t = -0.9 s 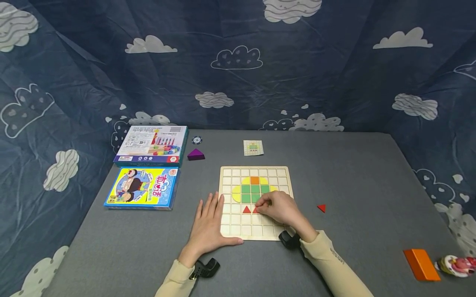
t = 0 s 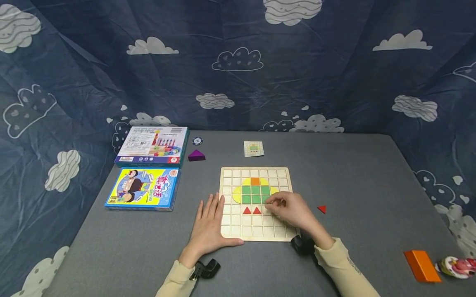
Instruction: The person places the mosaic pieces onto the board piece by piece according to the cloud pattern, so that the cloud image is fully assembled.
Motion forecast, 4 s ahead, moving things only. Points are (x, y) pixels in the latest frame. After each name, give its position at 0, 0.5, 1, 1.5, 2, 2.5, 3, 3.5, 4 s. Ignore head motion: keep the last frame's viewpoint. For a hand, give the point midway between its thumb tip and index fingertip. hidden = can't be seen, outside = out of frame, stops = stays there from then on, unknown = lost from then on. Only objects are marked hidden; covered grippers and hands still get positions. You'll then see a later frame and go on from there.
red triangle mosaic piece: (323, 209) (322, 208) (322, 208) (322, 208) (322, 208) (325, 210) (327, 212) (326, 212) (305, 204)
right hand: (273, 206) (304, 196) (322, 198) (325, 206) (326, 209) (330, 211) (331, 214) (330, 212) (309, 205)

